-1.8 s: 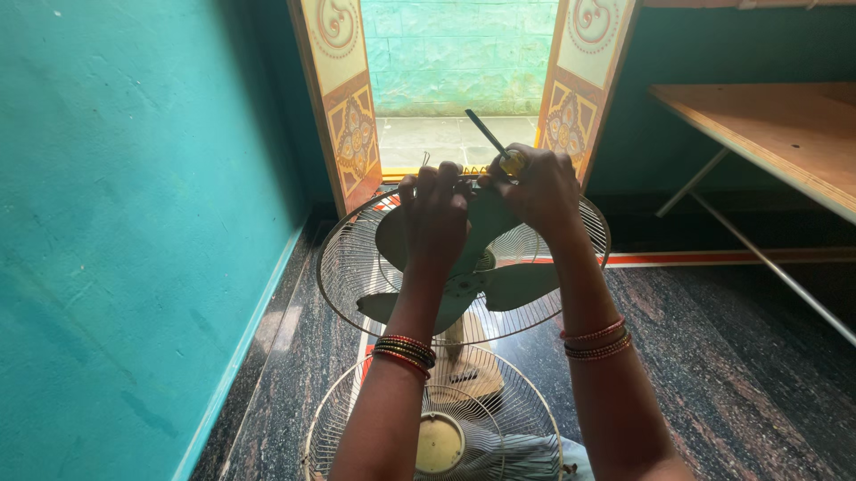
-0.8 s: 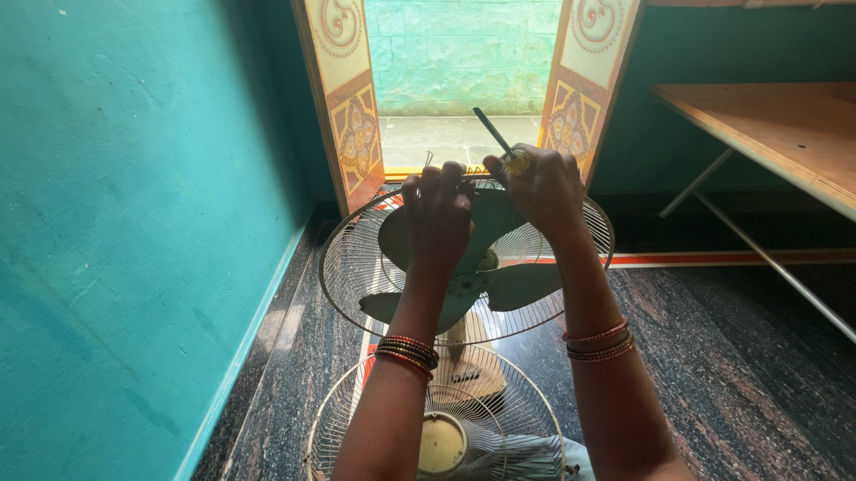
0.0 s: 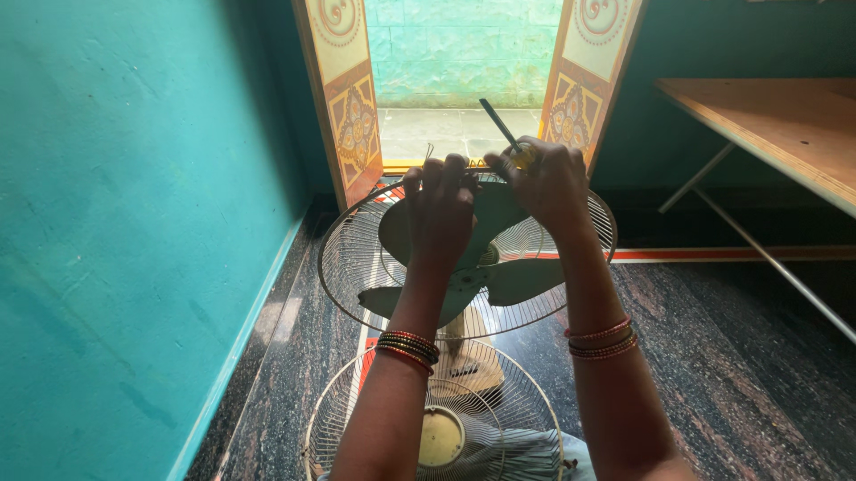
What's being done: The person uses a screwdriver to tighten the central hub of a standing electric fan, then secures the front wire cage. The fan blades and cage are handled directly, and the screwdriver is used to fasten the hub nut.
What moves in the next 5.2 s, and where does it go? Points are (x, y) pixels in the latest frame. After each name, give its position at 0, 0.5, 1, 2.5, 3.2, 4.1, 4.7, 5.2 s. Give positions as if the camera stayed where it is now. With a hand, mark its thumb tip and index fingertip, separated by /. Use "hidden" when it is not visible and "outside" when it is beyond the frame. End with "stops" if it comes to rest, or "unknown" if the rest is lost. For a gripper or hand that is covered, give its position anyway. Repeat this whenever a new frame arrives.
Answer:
right hand: (490, 156)/(509, 162) (494, 156)/(509, 162) (490, 161)/(504, 159) (493, 159)/(506, 162) (492, 156)/(506, 160) (500, 173)/(496, 167) (488, 169)/(502, 166) (489, 167)/(504, 164)

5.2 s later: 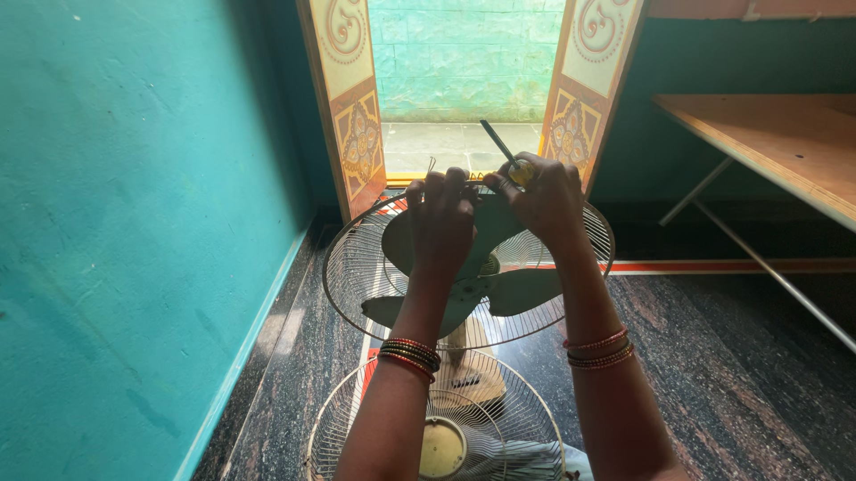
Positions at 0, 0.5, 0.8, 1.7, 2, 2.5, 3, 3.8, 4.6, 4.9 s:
right hand: (490, 178)/(504, 175) (490, 182)/(502, 176) (499, 182)/(501, 176) (495, 187)/(500, 177) (501, 186)/(500, 174) (508, 176)/(501, 175) (498, 168)/(507, 173) (496, 171)/(505, 174) (493, 177)/(506, 174) (492, 183)/(504, 178)

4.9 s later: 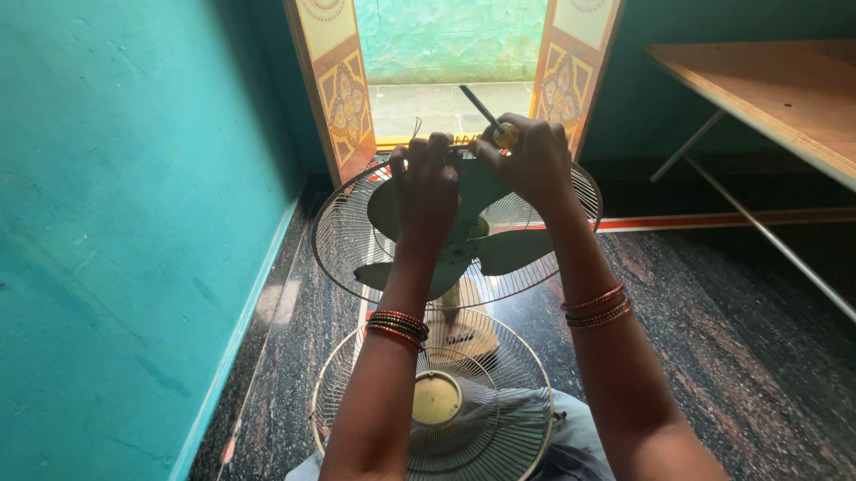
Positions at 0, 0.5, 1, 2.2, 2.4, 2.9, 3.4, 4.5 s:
yellow-handled screwdriver: (502, 132) (493, 140) (496, 143) (496, 143) (496, 144) (498, 145) (496, 145) (489, 153)

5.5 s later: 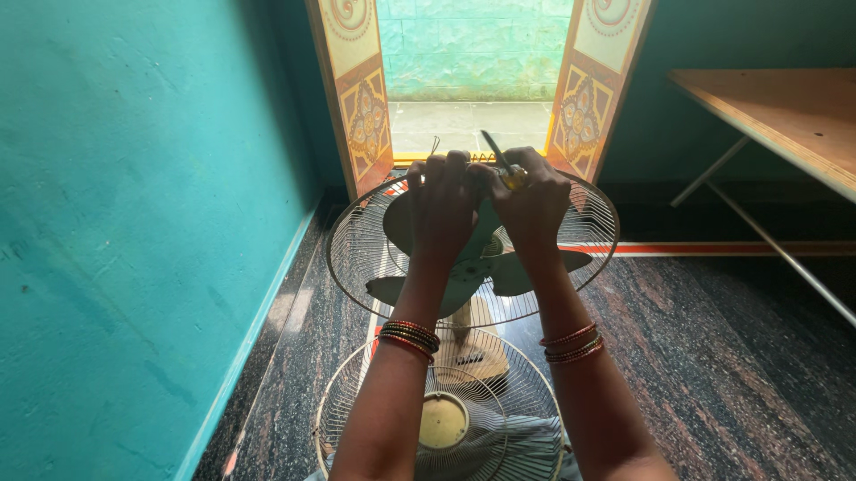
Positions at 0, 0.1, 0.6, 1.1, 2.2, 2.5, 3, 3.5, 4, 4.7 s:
yellow-handled screwdriver: (510, 174) (510, 171) (510, 170) (508, 167) (561, 256) (516, 215) (513, 161) (507, 153) stops
left hand: (467, 189)/(472, 169) (465, 190)/(473, 169) (465, 191)/(473, 170) (464, 191)/(472, 172) (467, 174)/(463, 176) (466, 171)/(460, 175) (458, 182)/(467, 173) (458, 183)/(461, 176) (466, 186)/(463, 172) (464, 187)/(461, 172)
right hand: (476, 166)/(506, 161) (481, 164)/(505, 162) (496, 167)/(507, 155) (481, 165)/(505, 157) (549, 259)/(558, 257) (515, 225)/(522, 217) (513, 167)/(526, 149) (493, 142)/(517, 118) (506, 147)/(519, 142) (493, 152)/(510, 142)

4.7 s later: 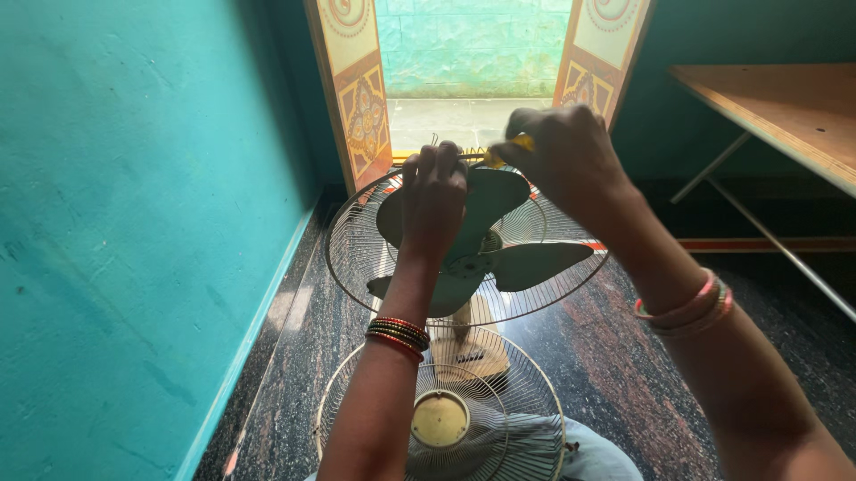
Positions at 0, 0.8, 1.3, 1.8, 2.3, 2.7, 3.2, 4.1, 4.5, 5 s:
yellow-handled screwdriver: (503, 154) (500, 158) (501, 154) (514, 134) (480, 164) (510, 121) (484, 179) (558, 141) (538, 158) (493, 144)
right hand: (493, 150)/(510, 139) (501, 161)/(500, 138) (505, 155)/(501, 135) (521, 112)/(536, 105) (470, 157)/(482, 138) (510, 94)/(537, 81) (482, 157)/(491, 148) (571, 132)/(581, 105) (534, 162)/(543, 134) (482, 139)/(500, 116)

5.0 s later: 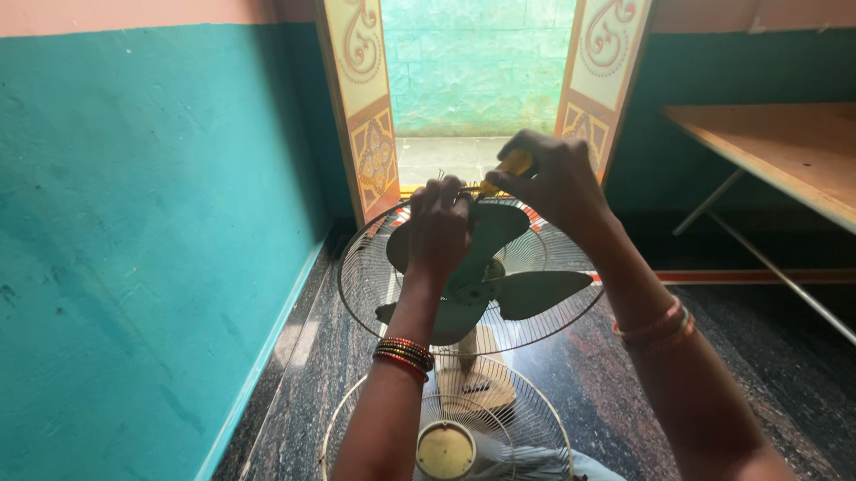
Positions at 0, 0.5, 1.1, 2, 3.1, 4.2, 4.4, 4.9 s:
yellow-handled screwdriver: (498, 179) (494, 177) (501, 182) (500, 182) (497, 181) (519, 179) stops
right hand: (488, 174)/(504, 154) (470, 178)/(497, 168) (494, 186)/(505, 171) (490, 167)/(522, 168) (480, 161)/(522, 168) (489, 172)/(506, 181) stops

